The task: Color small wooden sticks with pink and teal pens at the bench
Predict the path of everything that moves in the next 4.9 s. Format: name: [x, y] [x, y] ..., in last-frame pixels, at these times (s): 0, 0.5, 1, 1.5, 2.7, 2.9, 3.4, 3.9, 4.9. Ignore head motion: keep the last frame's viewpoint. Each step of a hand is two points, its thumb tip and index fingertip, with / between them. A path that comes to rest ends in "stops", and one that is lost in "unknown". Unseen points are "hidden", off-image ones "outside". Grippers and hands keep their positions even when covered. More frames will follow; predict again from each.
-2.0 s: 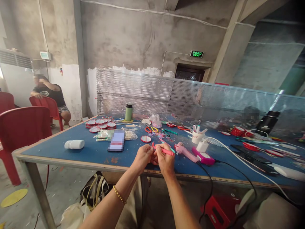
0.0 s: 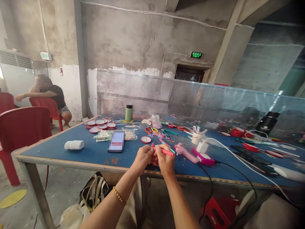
pink pen: [165, 151] [165, 151] [165, 151] [165, 152] [166, 152] [168, 153] [169, 155] [170, 153] [190, 154]
left hand: [158, 148]/[154, 153] [158, 148]/[154, 154] [157, 148]/[154, 154] [157, 148]/[153, 154] [157, 148]/[154, 153] [157, 148]/[155, 151] [157, 147]/[154, 151] [156, 147]/[154, 150] [154, 148]/[152, 147]
right hand: [157, 146]/[156, 151] [156, 146]/[156, 150] [158, 146]/[157, 149] [157, 146]/[157, 151] [158, 146]/[157, 150] [161, 146]/[159, 149] [162, 146]/[159, 149] [164, 144]/[162, 146] [187, 159]/[184, 154]

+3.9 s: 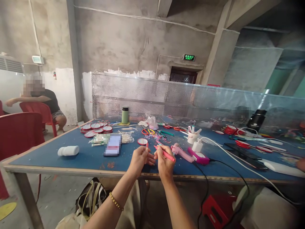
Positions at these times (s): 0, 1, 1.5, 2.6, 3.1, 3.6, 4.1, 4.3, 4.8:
pink pen: [166, 154] [186, 155] [163, 144] [158, 149] stops
teal pen: [161, 144] [161, 144] [161, 144] [161, 144] [161, 144] [169, 147] [170, 151] [174, 146] [172, 151]
left hand: [151, 149]/[150, 152] [150, 149]/[148, 148] [151, 151]/[148, 153] [151, 151]/[149, 157] [152, 152]/[149, 158] [151, 151]/[149, 155] [153, 153]/[151, 158] [153, 153]/[151, 158] [152, 154]/[152, 155]
right hand: [159, 146]/[157, 147] [182, 159]/[179, 154] [165, 145]/[164, 146] [166, 146]/[164, 149] [162, 136]/[164, 144] [164, 146]/[159, 141] [166, 149]/[166, 145] [169, 144]/[167, 144] [166, 147]/[163, 147]

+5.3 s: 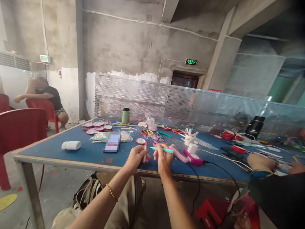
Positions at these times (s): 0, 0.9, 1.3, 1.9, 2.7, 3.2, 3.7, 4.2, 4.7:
left hand: [149, 148]/[148, 152] [152, 150]/[149, 157] stops
right hand: [158, 143]/[156, 147] [151, 147]/[151, 152] stops

